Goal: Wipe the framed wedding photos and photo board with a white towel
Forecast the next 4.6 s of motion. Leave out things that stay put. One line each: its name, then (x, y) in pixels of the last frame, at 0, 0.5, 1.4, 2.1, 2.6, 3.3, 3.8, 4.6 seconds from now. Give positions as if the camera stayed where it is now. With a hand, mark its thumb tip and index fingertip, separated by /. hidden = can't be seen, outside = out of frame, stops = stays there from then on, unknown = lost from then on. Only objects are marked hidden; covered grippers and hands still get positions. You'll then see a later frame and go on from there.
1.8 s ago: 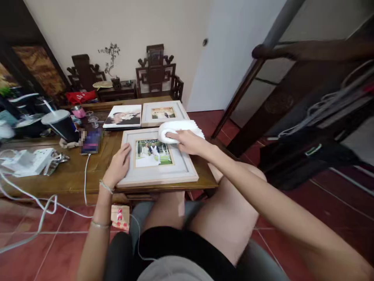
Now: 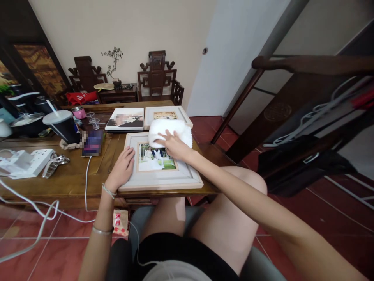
white towel: (170, 133) (168, 169) (190, 161) (205, 161) (153, 127) (186, 134) (188, 136) (158, 169)
right hand: (171, 146)/(154, 140) (176, 188)/(151, 185) (191, 179)/(170, 182) (205, 181)/(183, 179) (155, 137)/(138, 135) (184, 146)/(171, 143) (190, 148)/(172, 145) (157, 186)/(144, 187)

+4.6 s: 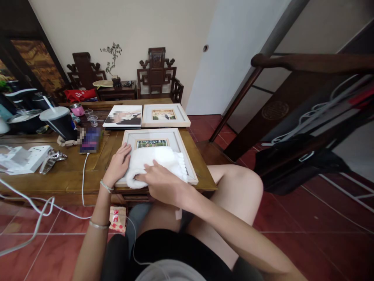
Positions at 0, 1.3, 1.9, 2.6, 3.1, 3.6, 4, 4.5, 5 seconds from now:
white towel: (155, 165) (167, 165) (167, 156) (150, 133) (154, 158) (150, 154) (176, 161) (204, 161) (155, 125)
left hand: (130, 155)/(134, 148) (129, 155)/(136, 149) (130, 155)/(134, 148) (131, 152)/(128, 138) (130, 149)/(132, 143) (128, 149)/(131, 142) (128, 156)/(135, 148) stops
right hand: (153, 182)/(140, 183) (171, 182)/(150, 179) (167, 171)/(148, 169) (145, 148)/(134, 146) (148, 174)/(139, 174) (142, 169)/(133, 169) (169, 178)/(159, 183) (198, 181)/(181, 182) (156, 138)/(141, 136)

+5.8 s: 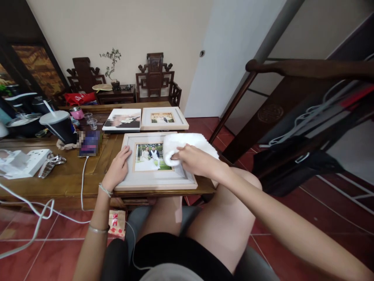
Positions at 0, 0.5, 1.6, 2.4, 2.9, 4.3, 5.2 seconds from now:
white towel: (188, 148) (184, 141) (182, 157) (185, 157) (170, 137) (169, 167) (163, 164)
right hand: (186, 158)/(171, 162) (180, 153)/(168, 150) (183, 172)/(166, 171) (190, 171)/(170, 171) (166, 147)/(155, 144) (168, 186)/(154, 189) (158, 180)/(145, 179)

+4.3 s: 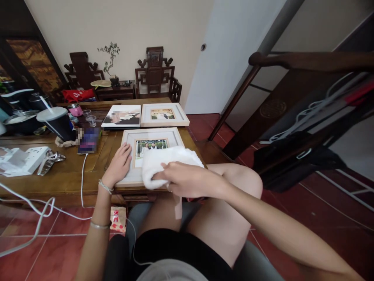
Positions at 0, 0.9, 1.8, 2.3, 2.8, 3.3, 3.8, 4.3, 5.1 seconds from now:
white towel: (169, 165) (164, 161) (164, 164) (158, 164) (196, 146) (146, 132) (181, 128) (186, 138) (186, 143)
right hand: (169, 183)/(155, 186) (159, 177)/(146, 176) (157, 184)/(149, 184) (150, 183)/(140, 181) (191, 162)/(178, 159) (145, 140)/(133, 140) (175, 136)/(165, 138) (188, 147)/(172, 149) (184, 156)/(168, 151)

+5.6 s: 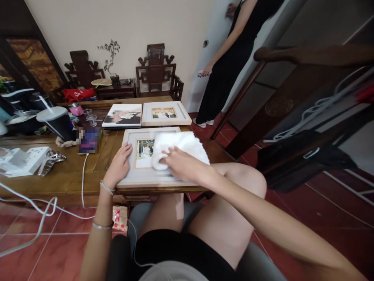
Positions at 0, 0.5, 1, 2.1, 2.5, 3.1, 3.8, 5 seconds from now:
white towel: (179, 151) (170, 139) (171, 162) (164, 167) (160, 128) (160, 163) (152, 153) (202, 157)
left hand: (128, 158)/(135, 147) (127, 158)/(136, 147) (127, 158)/(135, 147) (127, 158)/(135, 147) (127, 157)/(135, 148) (128, 157)/(135, 147) (130, 149)/(132, 140) (130, 157)/(136, 147)
right hand: (172, 163)/(163, 164) (170, 153)/(154, 149) (169, 178)/(156, 181) (171, 184)/(152, 191) (162, 139)/(145, 137) (161, 181)/(143, 183) (149, 168)/(134, 167) (205, 176)/(188, 181)

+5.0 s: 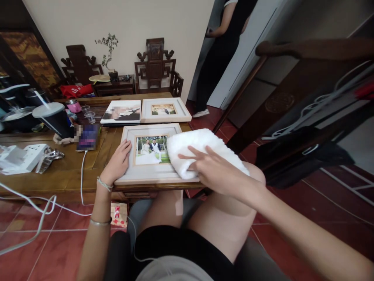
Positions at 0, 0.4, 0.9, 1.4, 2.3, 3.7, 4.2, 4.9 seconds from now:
white towel: (202, 154) (189, 128) (194, 154) (149, 128) (188, 141) (171, 141) (168, 145) (165, 165)
right hand: (204, 173)/(187, 177) (189, 141)/(175, 141) (211, 169)/(189, 170) (149, 138)/(140, 141) (194, 155)/(175, 155) (170, 155)/(154, 153) (170, 161)/(150, 155) (174, 182)/(151, 187)

